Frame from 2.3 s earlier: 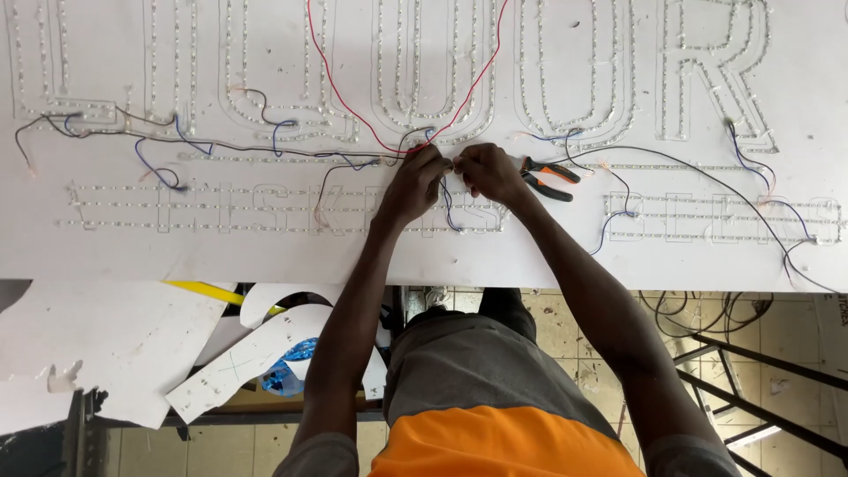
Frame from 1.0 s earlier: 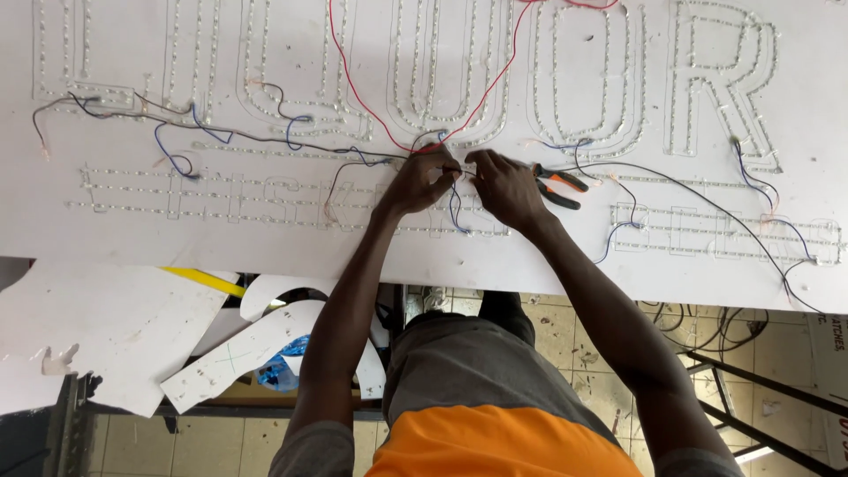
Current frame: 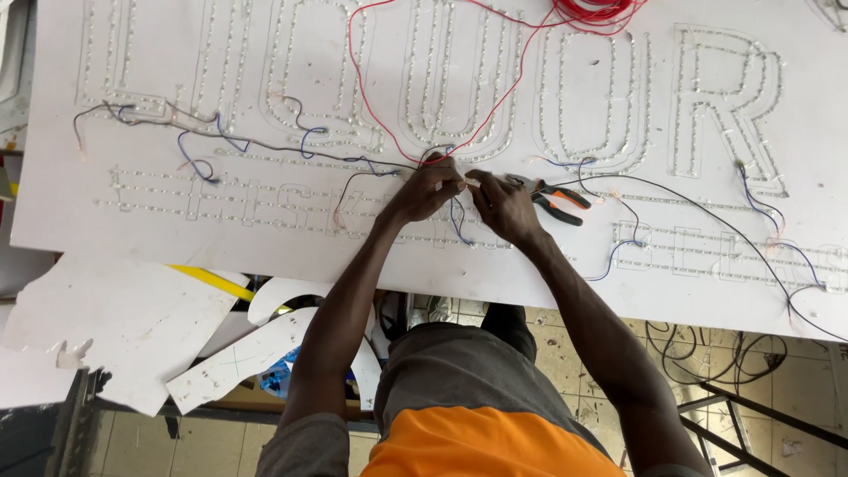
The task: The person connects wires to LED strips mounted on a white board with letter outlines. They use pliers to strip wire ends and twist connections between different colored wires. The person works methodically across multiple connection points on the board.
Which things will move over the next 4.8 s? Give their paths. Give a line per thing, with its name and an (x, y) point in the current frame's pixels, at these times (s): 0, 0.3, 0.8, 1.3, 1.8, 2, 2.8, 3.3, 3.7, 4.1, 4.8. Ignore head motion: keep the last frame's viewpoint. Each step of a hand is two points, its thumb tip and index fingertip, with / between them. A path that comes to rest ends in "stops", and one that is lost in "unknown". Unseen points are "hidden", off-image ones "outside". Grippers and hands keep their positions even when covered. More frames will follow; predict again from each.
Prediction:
left hand: (464, 185)/(460, 193) (462, 179)/(464, 184) (456, 187)/(465, 187) (454, 186)/(460, 191) (454, 184)/(463, 182) (452, 183)/(461, 181) (450, 186)/(463, 179) (452, 183)/(462, 183) (456, 181)/(463, 181) (455, 185)/(464, 184) (424, 182)/(440, 177)
right hand: (471, 185)/(466, 173) (478, 185)/(470, 180) (478, 203)/(474, 185) (470, 183)/(472, 181) (470, 180)/(468, 179) (468, 177)/(464, 178) (468, 180)/(472, 186) (475, 187)/(470, 184) (471, 184)/(468, 183) (470, 190)/(466, 200) (584, 174)/(579, 167)

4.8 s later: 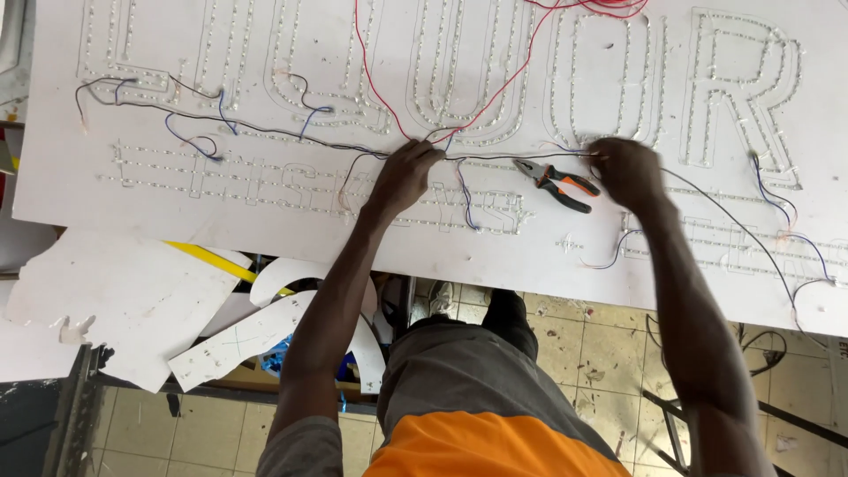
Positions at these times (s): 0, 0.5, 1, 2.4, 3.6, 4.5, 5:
orange and black pliers: (555, 183) (547, 173) (606, 175) (672, 180) (660, 169) (662, 175) (692, 184)
long black wire: (448, 158) (454, 154) (454, 154) (542, 169) (552, 178) (551, 183) (561, 172)
left hand: (428, 163)/(445, 158) (486, 187)/(470, 161) (455, 183)/(442, 161) (559, 161)/(569, 165) (568, 143)/(566, 147) (630, 184)/(622, 178) (599, 163)/(608, 165)
right hand: (593, 159)/(587, 152) (533, 190)/(546, 154) (622, 170)/(588, 151) (658, 178)/(647, 171) (646, 179)/(646, 175) (642, 189)/(649, 173) (672, 198)/(676, 172)

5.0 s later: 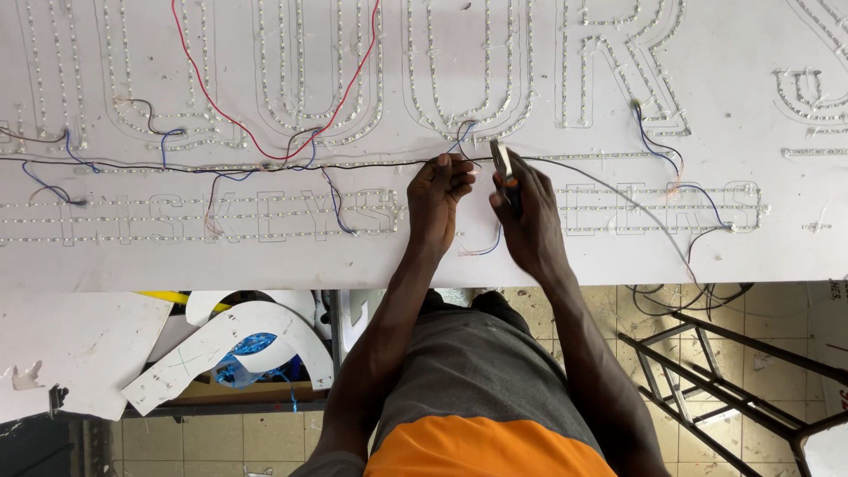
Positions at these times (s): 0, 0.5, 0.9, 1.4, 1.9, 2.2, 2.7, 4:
orange and black pliers: (506, 178) (490, 181) (483, 169) (469, 168) (486, 163) (483, 165) (482, 148) (573, 169)
long black wire: (435, 162) (435, 159) (436, 160) (424, 150) (425, 146) (417, 149) (430, 147) (438, 142)
left hand: (443, 156)/(458, 155) (450, 156)/(464, 157) (453, 155)/(465, 156) (410, 150)/(430, 140) (409, 144)/(426, 135) (389, 149)/(407, 132) (470, 148)/(475, 144) (468, 152)/(476, 149)
right hand: (492, 194)/(503, 161) (476, 199)/(481, 175) (472, 183)/(482, 158) (470, 183)/(466, 173) (473, 193)/(478, 161) (467, 204)/(472, 164) (487, 185)/(476, 149) (487, 139)/(482, 141)

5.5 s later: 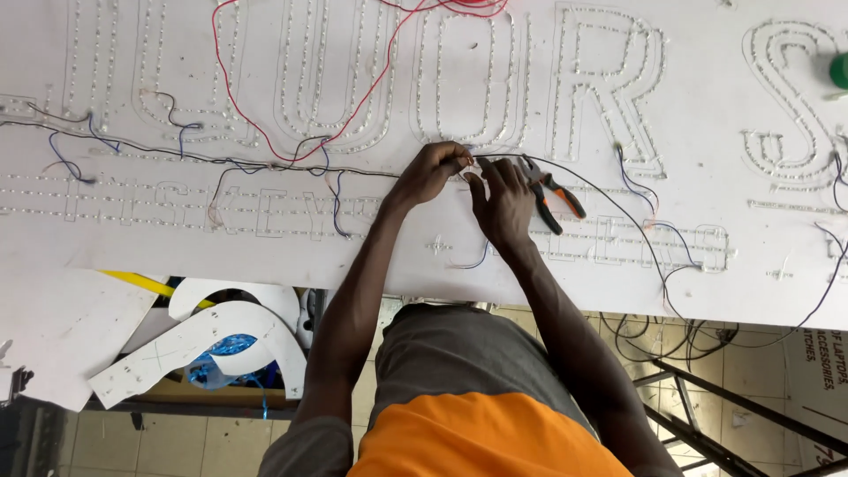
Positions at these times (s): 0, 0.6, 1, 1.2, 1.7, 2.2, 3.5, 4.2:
right hand: (466, 172)/(480, 174) (480, 157)/(485, 161) (493, 147)/(487, 150) (503, 141)/(499, 137) (477, 164)/(476, 168) (496, 153)/(490, 147) (479, 168)/(472, 165) (478, 168)/(473, 167)

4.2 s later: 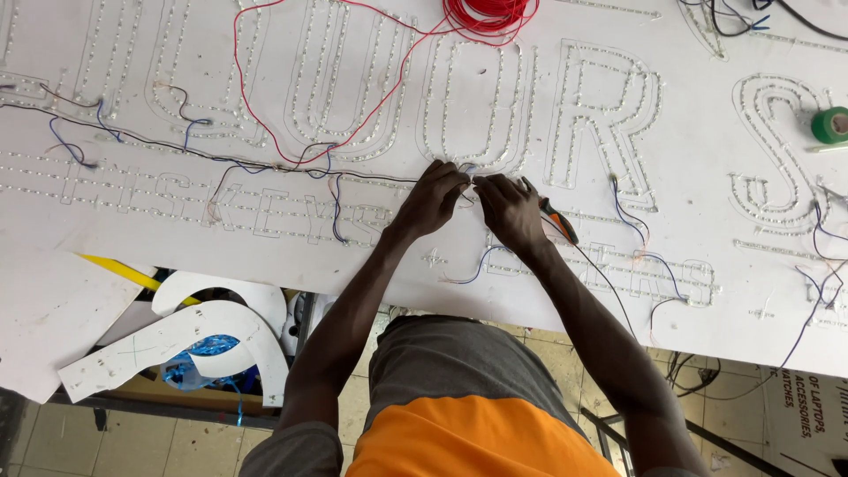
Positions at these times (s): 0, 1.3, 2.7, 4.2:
right hand: (478, 185)/(473, 183) (484, 169)/(480, 180) (478, 185)/(483, 189) (493, 200)/(494, 212)

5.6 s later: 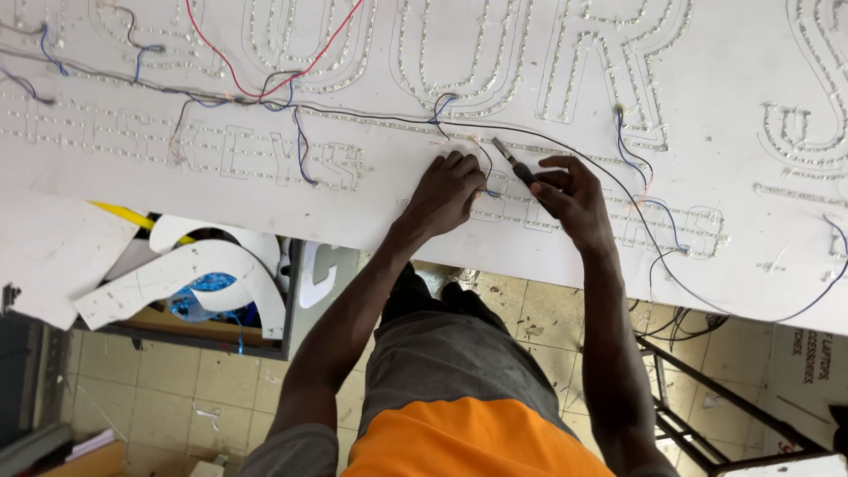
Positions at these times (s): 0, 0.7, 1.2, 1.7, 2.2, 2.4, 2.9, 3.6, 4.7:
orange and black pliers: (526, 175) (513, 192) (459, 189) (431, 174) (488, 152) (510, 157) (549, 184) (508, 161) (513, 152)
short blue wire: (482, 192) (459, 204) (457, 179) (442, 172) (478, 167) (494, 173) (494, 176) (487, 166) (494, 173)
left hand: (477, 191)/(478, 192) (445, 241)/(444, 218) (433, 174)/(430, 178) (412, 160)/(416, 164) (491, 156)/(487, 149) (504, 144)/(507, 144) (509, 136)/(513, 129) (501, 109)/(505, 111) (503, 125)/(507, 124)
right hand: (533, 188)/(540, 164) (507, 210)/(509, 181) (474, 202)/(481, 185) (454, 187)/(465, 171) (490, 155)/(502, 150) (506, 165)/(512, 152) (524, 195)/(522, 173) (507, 183)/(505, 165) (507, 169)/(514, 141)

